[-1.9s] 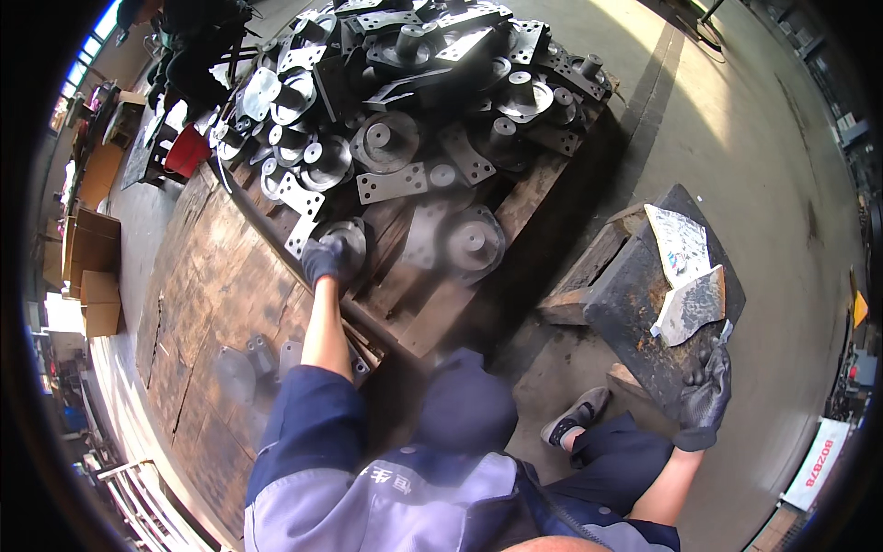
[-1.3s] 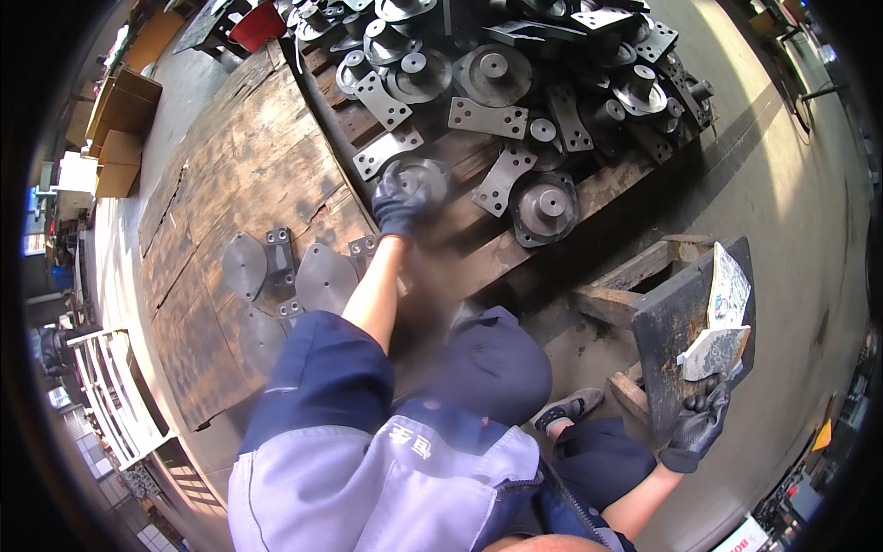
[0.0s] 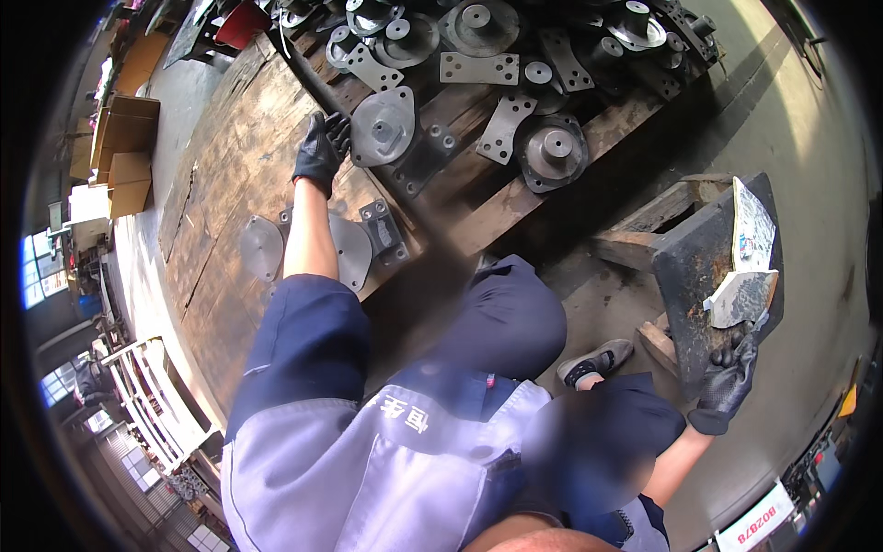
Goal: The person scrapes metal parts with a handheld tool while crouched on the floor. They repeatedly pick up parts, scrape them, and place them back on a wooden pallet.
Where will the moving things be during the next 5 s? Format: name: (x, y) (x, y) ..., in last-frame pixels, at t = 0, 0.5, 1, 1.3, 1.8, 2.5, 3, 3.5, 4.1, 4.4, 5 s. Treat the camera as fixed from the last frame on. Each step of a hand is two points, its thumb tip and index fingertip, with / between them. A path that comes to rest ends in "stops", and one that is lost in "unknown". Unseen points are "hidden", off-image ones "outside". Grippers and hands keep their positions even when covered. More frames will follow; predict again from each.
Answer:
metal bracket with oval flange: (400, 138) (425, 141) (423, 117) (413, 141) (428, 180) (438, 200) (704, 235) (660, 222) (650, 212) (653, 225) (644, 254)
flat metal scraper: (759, 324) (756, 325) (751, 337) (751, 345) (748, 327) (782, 327) (760, 346) (727, 331) (696, 296) (708, 325) (722, 354)
left hand: (322, 113)/(341, 115) (382, 122)/(388, 136) (389, 104)/(384, 102) (384, 124)/(383, 121) (394, 184)/(406, 181) (443, 203)/(418, 201) (701, 217)/(680, 206) (666, 195)/(638, 183) (641, 162)/(623, 166) (643, 171)/(616, 173) (616, 195)/(618, 167)
right hand: (748, 347)/(744, 325) (749, 348)/(745, 325) (745, 362)/(742, 338) (745, 371)/(741, 351) (746, 354)/(740, 333) (769, 354)/(771, 331) (757, 352)/(755, 342) (724, 345)/(718, 341) (697, 321)/(694, 310) (710, 353)/(706, 339) (728, 375)/(714, 379)

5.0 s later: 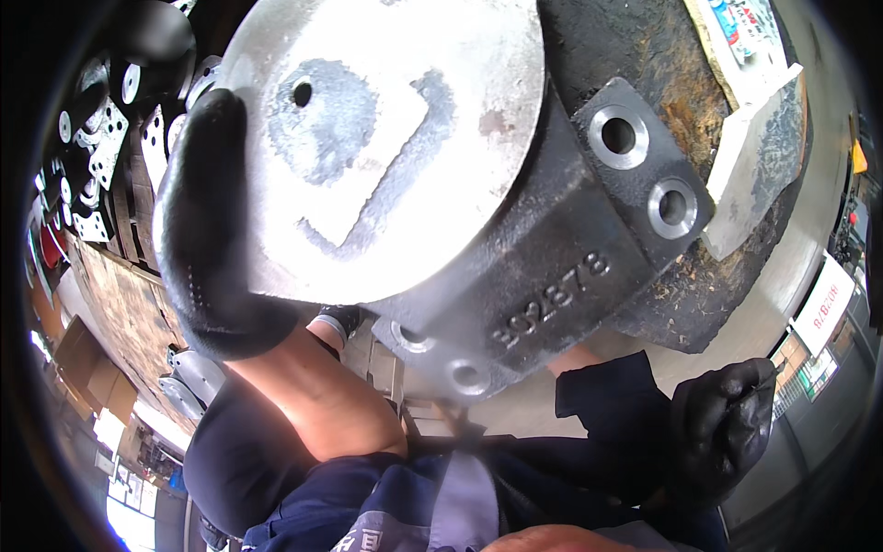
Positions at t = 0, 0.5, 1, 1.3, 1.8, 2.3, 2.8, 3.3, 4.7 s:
metal bracket with oval flange: (441, 193) (442, 195) (443, 186) (433, 163) (399, 128) (397, 133) (403, 137) (388, 133) (461, 135)
flat metal scraper: (742, 376) (766, 392) (773, 371) (776, 358) (794, 176) (756, 164) (753, 141) (740, 140) (615, 267)
left hand: (229, 178)/(213, 108) (202, 173)/(200, 117) (266, 195)/(227, 108) (208, 149)/(227, 107) (317, 128)/(307, 80) (333, 166)/(306, 82) (354, 209)/(311, 85) (359, 180)/(317, 81) (277, 86)/(325, 65)
right hand: (757, 401)/(728, 390) (755, 408)/(732, 399) (755, 406)/(730, 388) (772, 392)/(753, 354) (798, 203)/(802, 186) (761, 197)/(765, 164) (765, 192)/(763, 151) (756, 193)/(756, 151) (697, 312)/(675, 282)

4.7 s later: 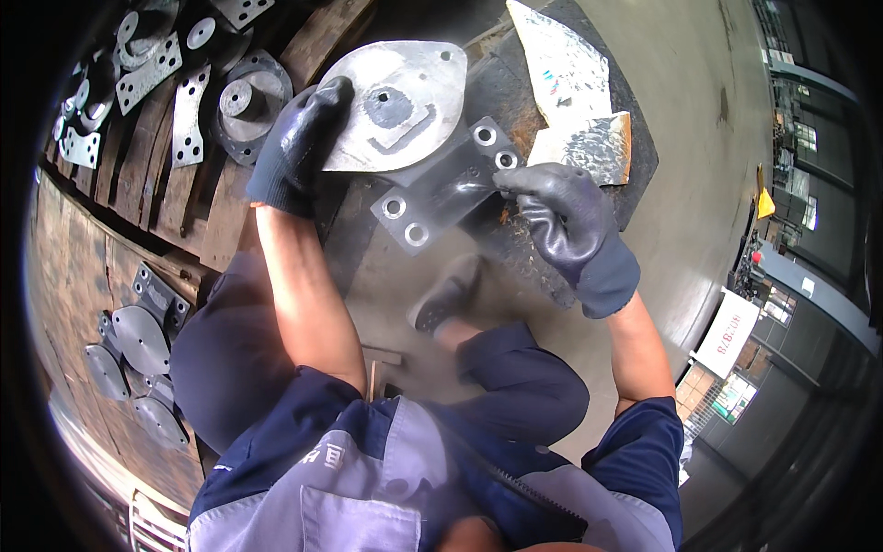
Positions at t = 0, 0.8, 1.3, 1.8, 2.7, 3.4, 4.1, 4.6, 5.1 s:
flat metal scraper: (483, 185) (468, 182) (486, 174) (505, 179) (463, 213) (491, 191) (482, 195) (466, 213) (456, 228)
right hand: (531, 212)/(509, 185) (527, 168)/(481, 155) (549, 158)/(517, 147) (545, 206)/(531, 182) (477, 245)/(466, 223) (520, 232)/(507, 206) (500, 232)/(489, 207) (491, 255)/(470, 221) (466, 277)/(452, 240)

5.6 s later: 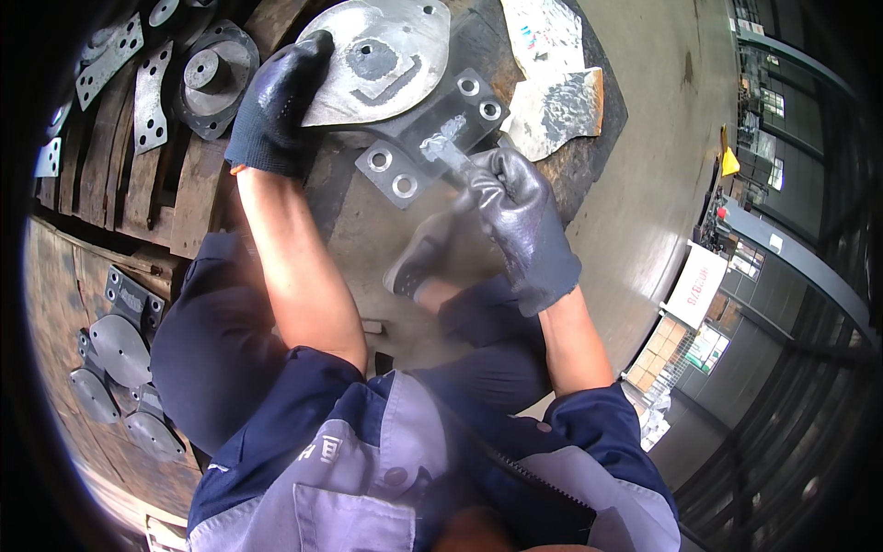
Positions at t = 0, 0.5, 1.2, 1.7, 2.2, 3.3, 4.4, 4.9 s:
flat metal scraper: (453, 157) (472, 137) (468, 146) (443, 167) (487, 137) (463, 148) (469, 139) (473, 135)
left hand: (319, 55)/(332, 45) (315, 63)/(323, 44) (320, 45)/(332, 42) (315, 50)/(326, 43) (339, 46)/(345, 65) (310, 49)/(322, 44) stops
right hand: (477, 176)/(470, 179) (491, 149)/(485, 157) (476, 177)/(469, 171) (454, 228)/(450, 188) (510, 178)/(505, 142) (486, 193)/(466, 162) (507, 193)/(485, 152) (502, 179)/(487, 144)

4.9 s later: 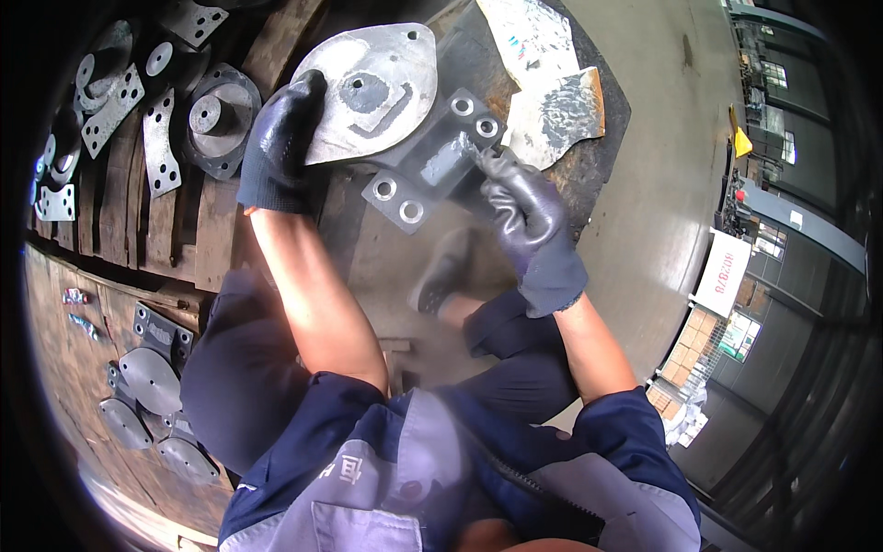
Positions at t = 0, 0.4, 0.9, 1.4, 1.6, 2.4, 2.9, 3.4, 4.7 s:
metal bracket with oval flange: (393, 121) (392, 125) (392, 123) (393, 124) (391, 123) (394, 125) (392, 123) (393, 121) (415, 113)
flat metal scraper: (473, 153) (459, 163) (445, 195) (472, 157) (476, 156) (469, 160) (448, 186) (476, 165) (475, 187)
left hand: (307, 83)/(318, 79) (310, 86)/(319, 86) (308, 80)/(321, 75) (300, 84)/(312, 73) (309, 83)/(317, 76) (313, 92)/(320, 74) (308, 100)/(310, 76) (311, 78)/(325, 81) (383, 74)/(371, 55)
right hand: (506, 193)/(488, 160) (490, 200)/(468, 172) (480, 240)/(460, 204) (492, 169)/(481, 182) (494, 168)/(486, 180) (486, 187)/(491, 193) (477, 229)/(458, 203) (489, 191)/(481, 185) (496, 170)/(465, 159)

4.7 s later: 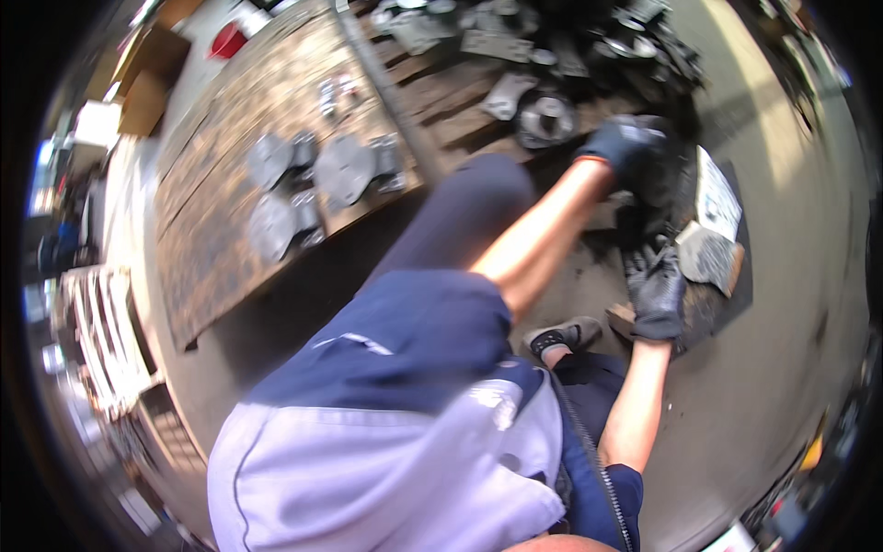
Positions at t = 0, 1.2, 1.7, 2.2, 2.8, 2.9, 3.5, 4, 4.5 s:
metal bracket with oval flange: (651, 186) (230, 242) (227, 257) stops
metal bracket with oval flange: (535, 115) (535, 115) (535, 115) (535, 115) (534, 114) (536, 122) (539, 128) (476, 104) (432, 117)
flat metal scraper: (651, 251) (708, 291) (718, 267) (719, 280) (709, 277) (709, 276) (705, 272) (699, 280) (695, 271)
left hand: (654, 153)/(653, 144) (208, 228)/(220, 231) (258, 164)/(254, 173) (526, 147)/(515, 133) (553, 124)/(549, 113) (552, 138)/(551, 125) (557, 146)/(550, 127) (463, 73)/(482, 72) (418, 86)/(436, 88)
right hand: (668, 246)/(655, 234) (706, 296)/(711, 283) (725, 273)/(719, 261) (708, 298)/(712, 286) (700, 298)/(708, 286) (700, 296)/(707, 283) (698, 295)/(703, 282) (692, 297)/(696, 287) (690, 291)/(695, 279)

